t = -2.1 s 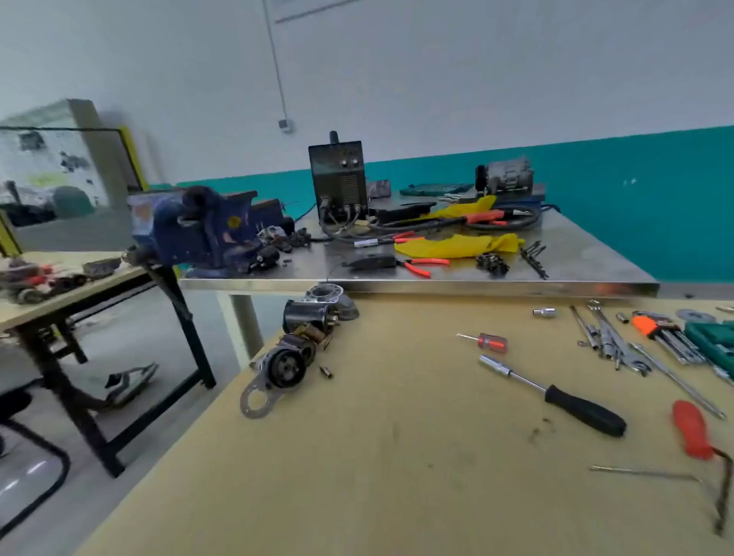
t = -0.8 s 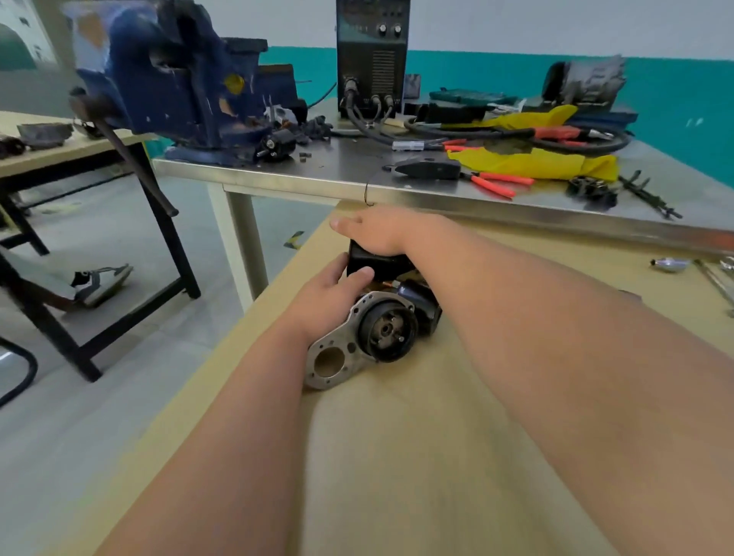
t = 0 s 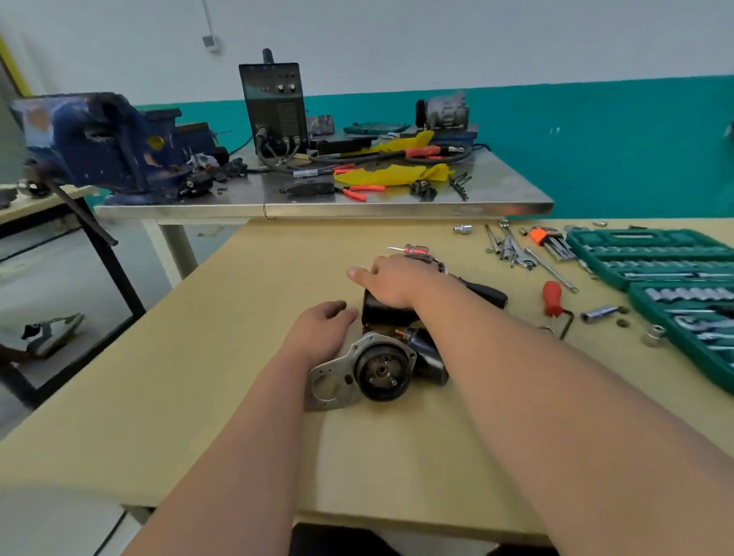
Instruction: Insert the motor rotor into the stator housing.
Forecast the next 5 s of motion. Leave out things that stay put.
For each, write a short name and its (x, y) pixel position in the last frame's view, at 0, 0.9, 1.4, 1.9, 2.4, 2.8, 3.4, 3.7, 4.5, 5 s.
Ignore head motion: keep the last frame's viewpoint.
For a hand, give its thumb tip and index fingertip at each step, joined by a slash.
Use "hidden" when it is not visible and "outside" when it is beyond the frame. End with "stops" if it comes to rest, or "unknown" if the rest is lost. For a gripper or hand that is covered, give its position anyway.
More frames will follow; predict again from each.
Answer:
pinion drive assembly with metal plate: (373, 368) (342, 363) (353, 353) (353, 353) (341, 346) (338, 285) (440, 330) (473, 350) (486, 339) (514, 340)
black solenoid: (427, 355) (459, 378) (455, 336) (494, 326) (497, 325) (513, 327) (504, 327) (522, 310) (546, 311) (586, 288)
black cylindrical stator housing: (388, 311) (422, 313) (427, 289) (436, 294) (427, 297) stops
cast aluminium nose housing: (427, 264) (481, 262) stops
yellow fork lever with plunger: (249, 242) (249, 242) (417, 335) (449, 325) (460, 317) (480, 287) stops
left hand: (353, 307)/(347, 301) (358, 398)/(354, 341) (410, 307)/(421, 252) (440, 314)/(430, 275) (379, 323)/(360, 348) (334, 246)/(361, 260) (466, 330)/(455, 294) (495, 368)/(466, 293) (494, 345)/(457, 315) (488, 384)/(449, 324)
right hand: (349, 268)/(379, 273) (427, 405)/(421, 332) (437, 356)/(431, 303) (473, 341)/(476, 296) (475, 342)/(486, 294) (482, 317)/(495, 302) (493, 297)/(442, 313) (513, 280)/(457, 289) (567, 277)/(514, 288) (596, 267)/(564, 280)

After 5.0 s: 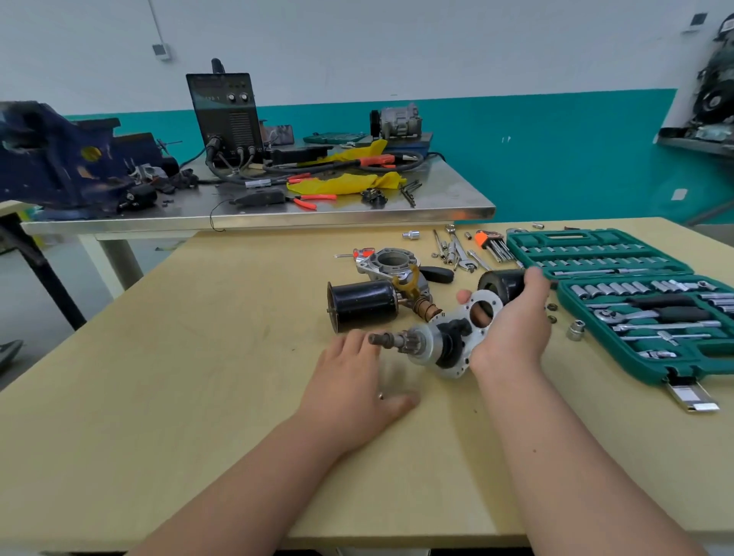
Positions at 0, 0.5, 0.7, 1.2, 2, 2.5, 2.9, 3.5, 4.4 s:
pinion drive assembly with metal plate: (445, 343) (453, 318) (453, 314) (449, 316) (448, 344) (442, 335) (438, 341) (431, 343) (428, 342)
black solenoid: (502, 289) (486, 259) (475, 260) (476, 262) (492, 281) (480, 273) (455, 279) (453, 307) (433, 306)
cast aluminium nose housing: (391, 266) (391, 266) (403, 279) (311, 284) (270, 378) (259, 309) (248, 303) stops
left hand: (420, 388)/(385, 330) (390, 239)/(374, 213) (431, 259)/(385, 245) (333, 278)/(301, 252) (301, 368)/(294, 311) (281, 293)/(247, 272) (457, 374)/(427, 296) (458, 355)/(414, 302) (454, 349)/(404, 298)
right hand: (515, 268)/(490, 281) (498, 241)/(478, 250) (478, 249)/(467, 249) (480, 251)/(467, 248) (504, 264)/(500, 258) (487, 260)/(483, 251) (465, 253)/(448, 258) (447, 271)/(424, 291) (430, 303)/(411, 276)

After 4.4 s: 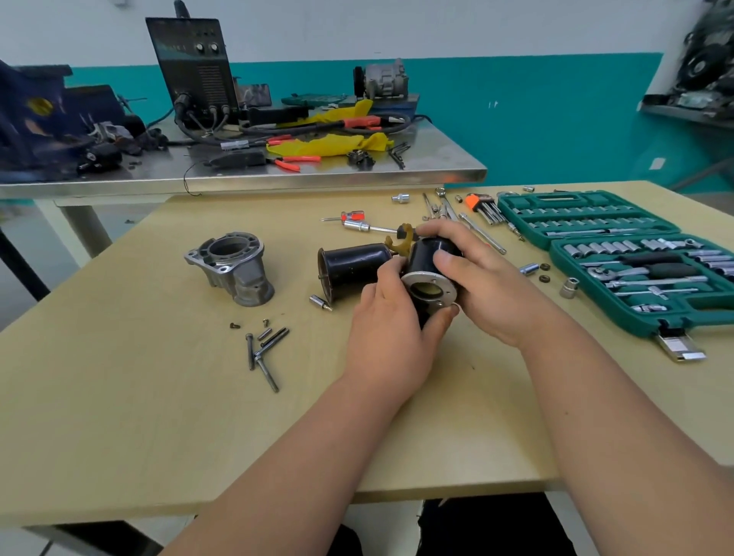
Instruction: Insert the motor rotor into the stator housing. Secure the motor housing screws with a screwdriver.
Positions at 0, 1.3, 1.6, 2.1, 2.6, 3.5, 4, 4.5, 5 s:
pinion drive assembly with metal plate: (427, 298) (405, 303) (407, 317) (465, 307) (433, 310) (425, 314) (433, 328) (431, 323) (436, 322)
black solenoid: (432, 260) (408, 256) (420, 246) (445, 249) (453, 256) (442, 247) (418, 264) (404, 266) (410, 262)
left hand: (452, 306)/(399, 256) (436, 303)/(385, 247) (422, 310)/(396, 254) (266, 313)/(276, 303) (223, 316)/(239, 306) (395, 253)/(403, 262) (366, 263)/(378, 267) (357, 232)/(371, 237) (376, 214)/(386, 227)
right hand: (429, 257)/(408, 230) (395, 297)/(381, 219) (403, 272)/(397, 223) (468, 223)/(427, 238) (446, 242)/(436, 236) (431, 258)/(425, 225) (425, 257)/(390, 229) (386, 221)/(372, 228) (359, 221)/(379, 234)

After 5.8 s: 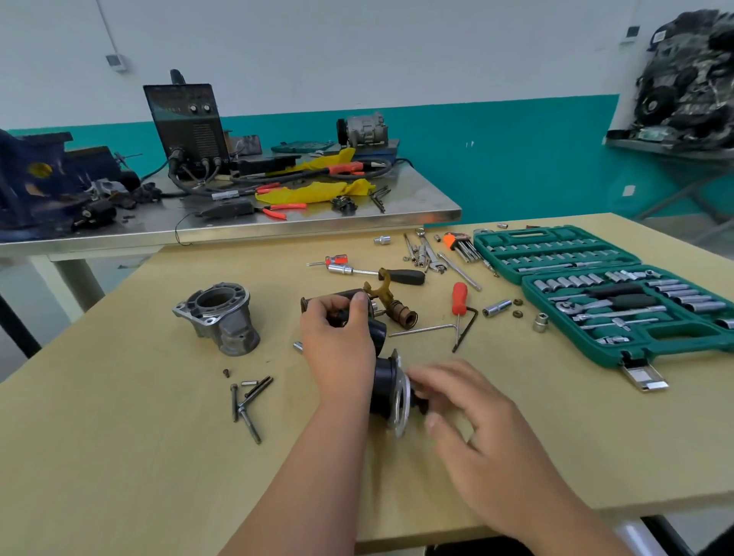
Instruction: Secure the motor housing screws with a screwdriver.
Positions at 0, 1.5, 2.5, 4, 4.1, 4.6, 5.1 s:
pinion drive assembly with metal plate: (397, 392) (373, 341) (366, 347) (358, 342) (356, 343) (376, 355) (408, 342)
black solenoid: (367, 334) (348, 302) (336, 307) (334, 323) (332, 325) (342, 334) (371, 308)
left hand: (357, 292)/(353, 304) (339, 277)/(333, 276) (361, 341)/(349, 289) (374, 366)/(356, 296) (369, 364)/(356, 298) (383, 353)/(372, 289) (397, 336)/(393, 280)
right hand: (420, 417)/(391, 377) (364, 310)/(354, 289) (353, 318)/(339, 288) (333, 337)/(346, 293) (333, 341)/(345, 296) (348, 329)/(339, 306) (420, 270)/(405, 255)

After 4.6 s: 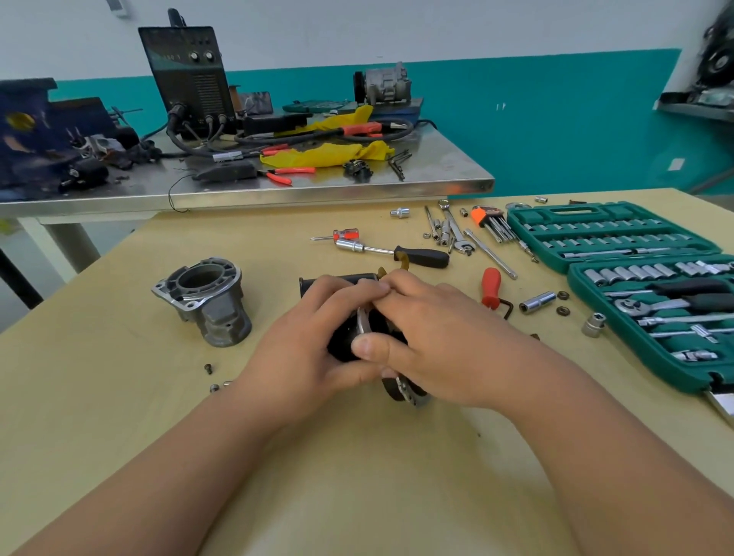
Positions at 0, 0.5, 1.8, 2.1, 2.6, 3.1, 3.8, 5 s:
pinion drive assembly with metal plate: (388, 367) (430, 350) (440, 383) (438, 383) (424, 355) (411, 395) (387, 387) (359, 396)
black solenoid: (344, 338) (384, 303) (400, 320) (398, 319) (390, 297) (374, 325) (358, 317) (336, 312)
left hand: (397, 366)/(386, 280) (415, 341)/(413, 267) (434, 349)/(422, 273) (432, 349)/(422, 273) (415, 329)/(408, 263) (406, 363)/(393, 281) (377, 317)/(371, 276) (376, 305)/(360, 308)
right hand: (351, 335)/(343, 298) (450, 256)/(432, 236) (432, 320)/(418, 321) (429, 311)/(416, 333) (411, 317)/(412, 321) (400, 342)/(404, 340) (382, 355)/(396, 359) (358, 357)/(358, 355)

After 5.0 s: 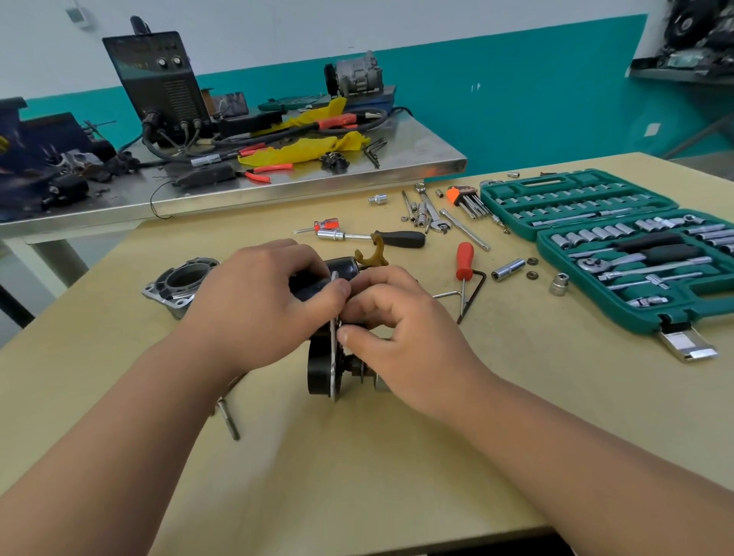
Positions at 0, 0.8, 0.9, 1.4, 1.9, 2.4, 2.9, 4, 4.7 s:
pinion drive assembly with metal plate: (337, 362) (336, 380) (340, 368) (341, 372) (328, 382) (311, 381) (314, 383) (310, 383) (302, 388)
black solenoid: (310, 290) (319, 292) (325, 287) (335, 307) (314, 317) (287, 318) (296, 313) (292, 335) (286, 337)
left hand: (344, 279)/(333, 285) (350, 280)/(333, 290) (358, 278)/(338, 282) (380, 314)/(340, 280) (352, 322)/(343, 287) (322, 315)/(319, 288) (334, 304)/(346, 285) (286, 292)/(306, 272) (282, 293)/(300, 268)
right hand: (334, 329)/(332, 325) (338, 326)/(334, 333) (343, 322)/(342, 330) (352, 332)/(349, 329) (330, 352)/(331, 350) (308, 346)/(309, 341) (318, 348)/(321, 349) (315, 354)/(316, 356) (309, 357)/(297, 352)

